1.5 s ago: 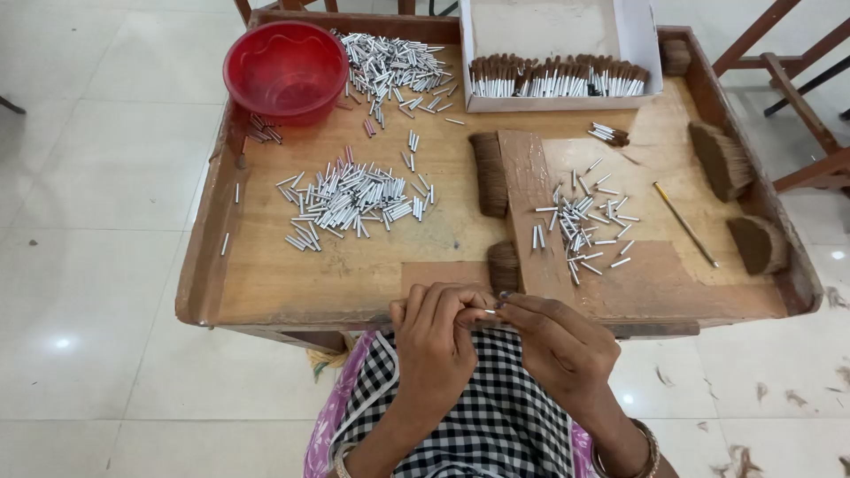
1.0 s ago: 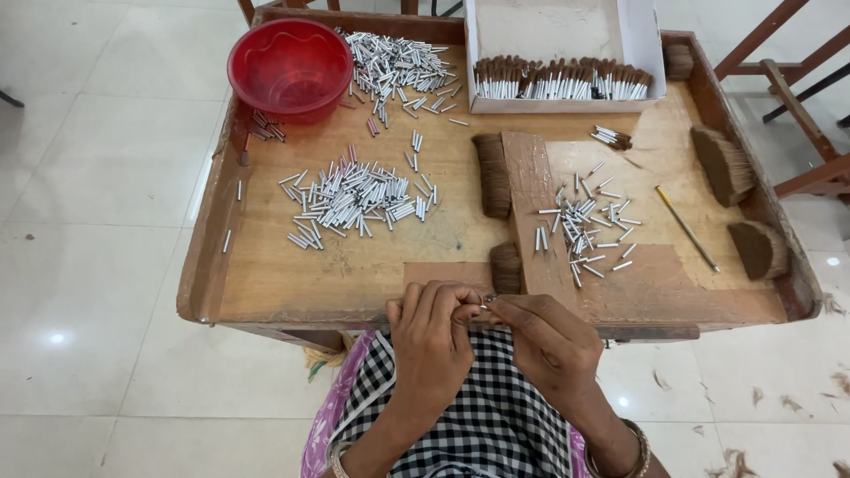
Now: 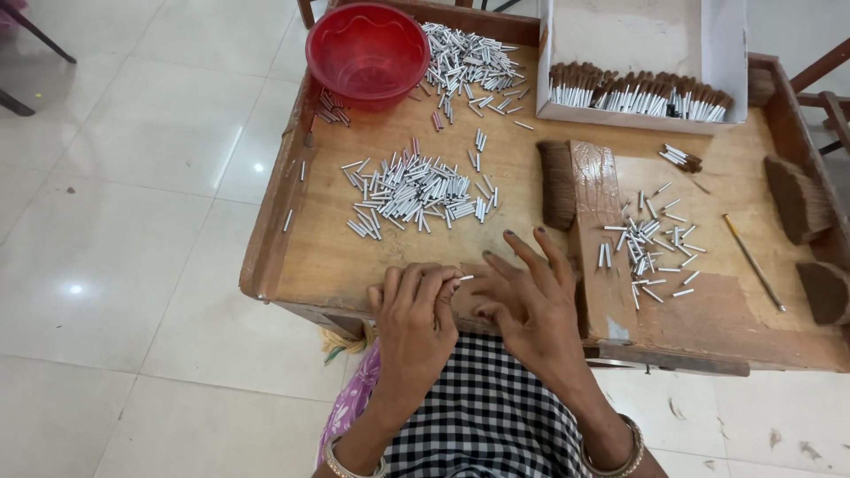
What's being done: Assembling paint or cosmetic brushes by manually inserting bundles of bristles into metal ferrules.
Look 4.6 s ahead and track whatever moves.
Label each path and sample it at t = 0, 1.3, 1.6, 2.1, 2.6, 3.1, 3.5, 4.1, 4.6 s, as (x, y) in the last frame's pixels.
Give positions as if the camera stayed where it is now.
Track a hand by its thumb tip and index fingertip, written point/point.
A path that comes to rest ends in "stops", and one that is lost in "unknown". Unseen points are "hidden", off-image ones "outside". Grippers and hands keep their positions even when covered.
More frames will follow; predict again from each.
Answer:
silver metal ferrule: (465, 279) (567, 328) (570, 339) hidden hidden hidden hidden hidden hidden
silver metal ferrule: hidden hidden hidden hidden hidden hidden hidden (440, 235) (557, 326)
tuft of brown bristles: hidden hidden hidden hidden (596, 287) (598, 314) (568, 320) (547, 304) (567, 326)
left hand: (452, 283)/(454, 274) (550, 319)/(552, 326) (554, 327)/(559, 331) (560, 302)/(557, 253) (577, 280)/(576, 263) (591, 311)/(583, 305) (563, 319)/(558, 314) (429, 241)/(428, 234) (549, 315)/(544, 319)
right hand: (492, 300)/(485, 273) (581, 338)/(579, 324) (605, 333)/(597, 329) (581, 285)/(581, 276) (600, 302)/(607, 288) (622, 317)/(614, 307) (593, 320)/(584, 308) (570, 312)/(559, 303) (582, 328)/(580, 320)

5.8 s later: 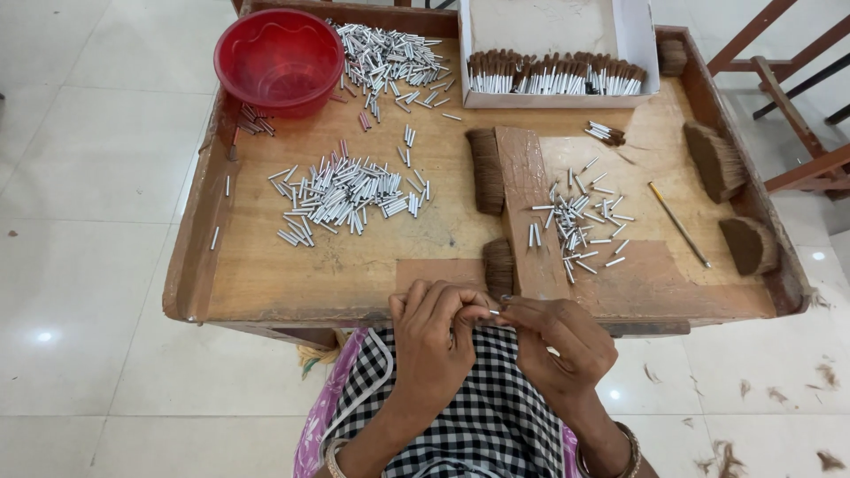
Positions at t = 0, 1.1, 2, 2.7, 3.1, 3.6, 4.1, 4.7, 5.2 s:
silver metal ferrule: hidden hidden hidden hidden (477, 314) (484, 312) (475, 311) (494, 324) hidden
tuft of brown bristles: hidden hidden (504, 310) (472, 302) (486, 313) hidden hidden hidden hidden
left hand: (480, 302)/(477, 309) (499, 273)/(493, 260) (499, 312)/(497, 308) (354, 238)/(347, 233) (455, 314)/(462, 311) (458, 312)/(466, 304) (452, 312)/(459, 302) (468, 322)/(472, 317) (486, 315)/(473, 267)
right hand: (523, 306)/(513, 304) (508, 277)/(510, 268) (532, 302)/(519, 299) (500, 303)/(485, 294) (500, 310)/(500, 305) (524, 315)/(507, 304) (510, 323)/(488, 304) (517, 323)/(514, 313) (520, 278)/(527, 271)

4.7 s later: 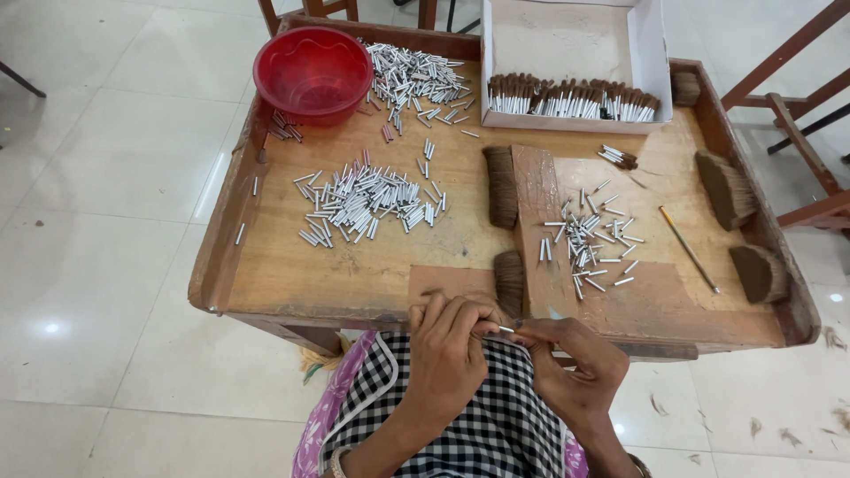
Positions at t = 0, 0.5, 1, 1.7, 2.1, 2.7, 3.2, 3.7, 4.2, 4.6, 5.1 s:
silver metal ferrule: hidden hidden hidden hidden hidden (432, 234) (506, 322) (501, 313) (496, 314) (518, 321) hidden
tuft of brown bristles: hidden hidden hidden (531, 311) (512, 313) (509, 299) (516, 321) hidden hidden hidden hidden
left hand: (480, 326)/(485, 322) (498, 321)/(488, 273) (507, 286)/(505, 271) (521, 307)/(518, 306) (506, 313)/(504, 307) (409, 248)/(415, 239) (485, 313)/(492, 312) (461, 314)/(481, 304) (459, 315)/(476, 304) (485, 329)/(498, 320) (498, 301)/(497, 264)
right hand: (529, 330)/(526, 319) (533, 286)/(541, 279) (517, 289)/(520, 281) (550, 313)/(542, 303) (534, 316)/(521, 303) (541, 308)/(527, 295) (527, 318)/(527, 313) (529, 321)/(520, 303) (522, 321)/(514, 291) (557, 328)/(541, 318) (515, 289)/(516, 280)

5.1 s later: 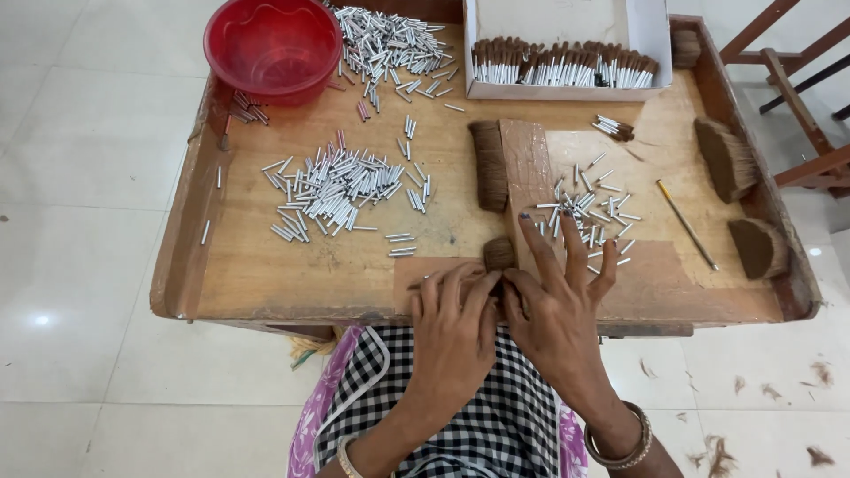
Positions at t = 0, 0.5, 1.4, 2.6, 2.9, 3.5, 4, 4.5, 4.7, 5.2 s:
silver metal ferrule: (433, 287) (433, 287) (433, 287) (500, 331) (495, 332) (502, 348) hidden hidden hidden hidden
tuft of brown bristles: hidden (516, 295) (504, 348) hidden hidden hidden hidden hidden hidden hidden
tuft of brown bristles: hidden hidden hidden hidden hidden hidden hidden (515, 294) (526, 311) (500, 332)
left hand: (488, 304)/(487, 264) (501, 287)/(503, 260) (498, 352)/(493, 345) (486, 319)/(478, 324) (480, 320)/(477, 322) (483, 334)/(484, 342) (489, 317)/(476, 268) (498, 295)/(495, 280) (514, 307)/(509, 296) (486, 328)/(493, 325)
right hand: (507, 290)/(508, 281) (526, 305)/(533, 290) (530, 343)/(515, 340) (530, 338)/(514, 319) (521, 339)/(508, 315) (536, 342)/(522, 342) (504, 294)/(508, 285) (522, 302)/(526, 293) (528, 313)/(535, 305) (532, 324)/(516, 317)

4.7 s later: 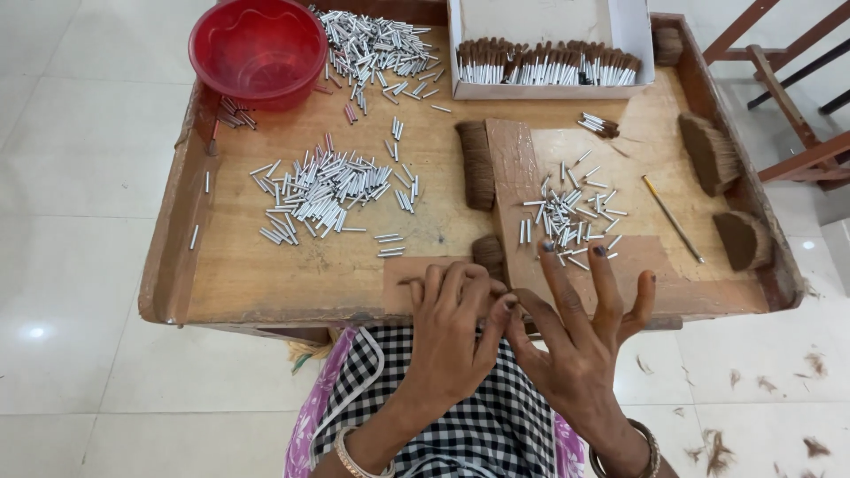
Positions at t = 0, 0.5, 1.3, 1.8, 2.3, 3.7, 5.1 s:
silver metal ferrule: (392, 250) (392, 250) (469, 314) (471, 321) (469, 317) hidden hidden
silver metal ferrule: (389, 255) (389, 255) (389, 255) (389, 255) (389, 255) (389, 255) (391, 279)
tuft of brown bristles: (514, 303) (489, 324) (474, 317) hidden hidden hidden hidden
left hand: (502, 300)/(497, 289) (474, 320)/(481, 318) (440, 314)/(441, 312) (451, 317)/(452, 322) (446, 314)/(447, 314) (485, 286)/(481, 268) (379, 284)/(373, 271)
right hand: (517, 305)/(523, 297) (520, 315)/(504, 309) (488, 319)/(482, 315) (509, 323)/(492, 315) (496, 328)/(474, 307) (499, 286)/(503, 274) (491, 316)/(477, 314)

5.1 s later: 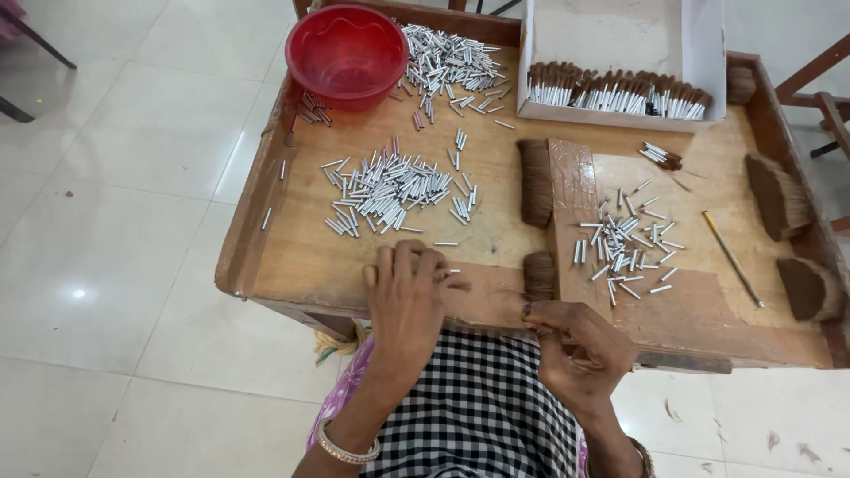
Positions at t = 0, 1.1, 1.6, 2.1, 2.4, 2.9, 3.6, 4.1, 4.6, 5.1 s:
silver metal ferrule: (450, 271) (516, 318) (524, 328) (529, 333) (536, 336) hidden hidden hidden hidden hidden
silver metal ferrule: (446, 243) (446, 243) (446, 243) (446, 243) (446, 243) (446, 243) (446, 243) (446, 243) (446, 243) (529, 309)
tuft of brown bristles: hidden hidden hidden hidden hidden hidden (563, 276) (563, 307) (537, 302) (539, 307)
left hand: (440, 274)/(436, 261) (502, 314)/(506, 311) (513, 315)/(513, 323) (520, 320)/(525, 326) (526, 320)/(528, 329) (529, 312)/(523, 252) (547, 278)/(543, 252) (556, 303)/(550, 300) (521, 297)/(520, 291) (504, 310)/(517, 302)
right hand: (548, 316)/(537, 312) (547, 328)/(536, 305) (563, 327)/(551, 319) (561, 334)/(557, 329) (574, 331)/(565, 328) (597, 269)/(618, 250) (568, 294)/(572, 276) (585, 311)/(576, 297) (570, 312)/(554, 302) (551, 311)/(553, 302)

